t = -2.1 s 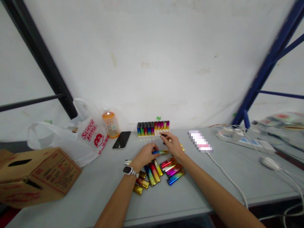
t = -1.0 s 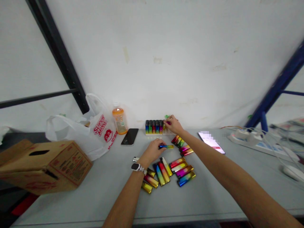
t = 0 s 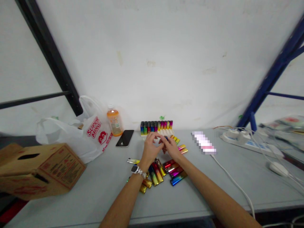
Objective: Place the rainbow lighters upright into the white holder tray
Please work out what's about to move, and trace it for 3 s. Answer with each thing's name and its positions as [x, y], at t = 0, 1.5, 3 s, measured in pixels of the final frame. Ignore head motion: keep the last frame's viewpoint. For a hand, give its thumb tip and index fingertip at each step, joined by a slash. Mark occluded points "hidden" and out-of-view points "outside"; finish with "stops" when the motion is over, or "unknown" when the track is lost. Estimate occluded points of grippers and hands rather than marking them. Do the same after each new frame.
blue-gold lighter: [161, 141] [172, 141] [162, 126]
left hand: [162, 142]/[161, 138] [168, 147]/[172, 145] [160, 144]/[160, 141]
right hand: [161, 136]/[160, 144] [171, 133]/[168, 134] [162, 125]/[161, 122]

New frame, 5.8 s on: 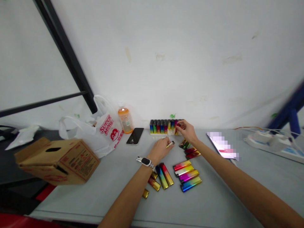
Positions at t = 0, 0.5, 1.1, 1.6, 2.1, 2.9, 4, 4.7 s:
silver-gold lighter: [170, 144] [168, 140] [170, 135] [169, 134] [176, 138] [178, 138] [180, 125] [180, 125]
red-gold lighter: [167, 174] [167, 174] [167, 174] [167, 174] [167, 174] [167, 174] [169, 156] [170, 141]
left hand: [173, 145]/[170, 145] [170, 140]/[170, 139] [173, 134]/[169, 133] [174, 138]/[169, 138] [166, 127]/[165, 129] [171, 156]/[171, 155] [171, 153]/[166, 154] [171, 144]/[169, 145]
right hand: [177, 126]/[177, 125] [177, 123]/[176, 122] [177, 124]/[175, 120] [175, 130]/[174, 136] [171, 136]/[173, 144] [175, 136]/[177, 144] [182, 125]/[180, 123] [181, 124]/[179, 119]

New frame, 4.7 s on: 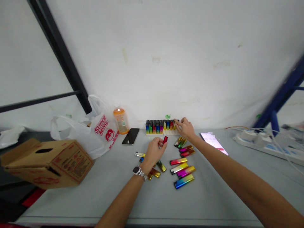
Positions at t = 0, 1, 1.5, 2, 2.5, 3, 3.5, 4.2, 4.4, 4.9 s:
red-gold lighter: [165, 141] [176, 140] [179, 143] [178, 142] [181, 133] [179, 125] stops
blue-gold lighter: [161, 166] [161, 166] [161, 166] [161, 163] [165, 152] [166, 143] [165, 143] [169, 138] [174, 139] [178, 141]
left hand: [166, 143]/[164, 144] [167, 143]/[166, 146] [170, 149]/[168, 152] [163, 171]/[161, 160] [168, 155]/[166, 152] [168, 145]/[169, 138] [168, 141]/[164, 139] [166, 140]/[161, 141] [162, 138]/[161, 141] [170, 148]/[168, 151]
right hand: [176, 124]/[174, 120] [179, 131]/[175, 143] [181, 132]/[178, 146] [179, 134]/[177, 144] [177, 132]/[177, 131] [179, 123]/[177, 122] [179, 125]/[178, 120] [169, 132]/[168, 134] [172, 132]/[171, 134] [174, 138]/[176, 145]

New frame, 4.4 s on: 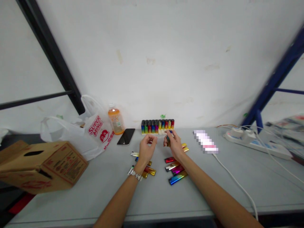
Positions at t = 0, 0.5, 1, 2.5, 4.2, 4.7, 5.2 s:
blue-gold lighter: [168, 137] [172, 139] [172, 139] [160, 127] stops
red-gold lighter: [171, 160] [171, 160] [169, 160] [155, 146] [167, 143] [169, 141] [171, 140]
left hand: [158, 137]/[156, 140] [164, 146]/[163, 149] [171, 161]/[168, 157] [159, 144]/[157, 143] [162, 141]/[161, 140] [164, 145]/[163, 145] [167, 151]/[164, 152]
right hand: [167, 131]/[166, 133] [169, 136]/[170, 143] [169, 137]/[170, 143] [159, 124]/[157, 123] [167, 134]/[167, 147] unknown

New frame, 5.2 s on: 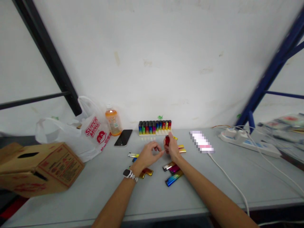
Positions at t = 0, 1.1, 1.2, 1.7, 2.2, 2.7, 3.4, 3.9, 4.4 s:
red-gold lighter: [167, 141] [160, 126] [160, 126] [160, 127] [163, 127] stops
silver-gold lighter: [169, 167] [158, 152] [157, 150] [154, 144] [158, 143] [167, 139] [168, 138] [167, 136] [170, 131]
silver-gold lighter: [133, 155] [133, 155] [133, 155] [133, 155] [133, 155] [133, 155] [133, 155] [133, 155] [143, 148]
left hand: [163, 151]/[161, 152] [156, 154]/[155, 151] [156, 152]/[155, 150] [155, 143]/[154, 139] [158, 141]/[155, 137] [153, 142]/[154, 139] [157, 145]/[157, 147] [155, 144]/[154, 145] [156, 140]/[159, 140]
right hand: [168, 133]/[165, 145] [160, 125]/[160, 123] [160, 124]/[159, 124] [160, 126]/[159, 123] [159, 134]/[156, 147] [163, 137]/[165, 145] [165, 137]/[166, 142] [163, 135]/[162, 136] [169, 132]/[168, 125]

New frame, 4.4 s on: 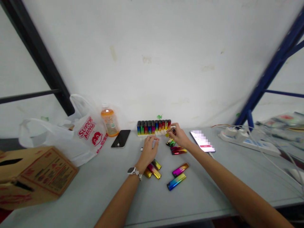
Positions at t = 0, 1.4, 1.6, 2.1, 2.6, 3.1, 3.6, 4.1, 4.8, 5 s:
silver-gold lighter: [171, 130] [164, 128] [163, 127] [163, 127] [163, 127] hidden hidden hidden hidden hidden
silver-gold lighter: [143, 149] [155, 149] [154, 148] [169, 141] [171, 142] [173, 142] [173, 145] [170, 128] [167, 126] [167, 126]
blue-gold lighter: [156, 164] [156, 164] [156, 164] [156, 164] [156, 164] [156, 164] [157, 159] [158, 158] [160, 150] [160, 149]
left hand: [157, 141]/[159, 141] [153, 145]/[150, 144] [146, 140]/[148, 141] [153, 144]/[153, 148] [156, 143]/[155, 144] [159, 147]/[158, 149] [161, 154]/[158, 151] [161, 160]/[157, 154] [158, 153]/[158, 150] [157, 152]/[156, 150]
right hand: [169, 132]/[169, 125] [160, 135]/[160, 131] [155, 151]/[159, 148] [164, 136]/[163, 134] [171, 133]/[170, 143] [173, 131]/[171, 144] [172, 131]/[170, 134] [170, 128]/[170, 125] [168, 124]/[166, 123] [168, 124]/[166, 123]

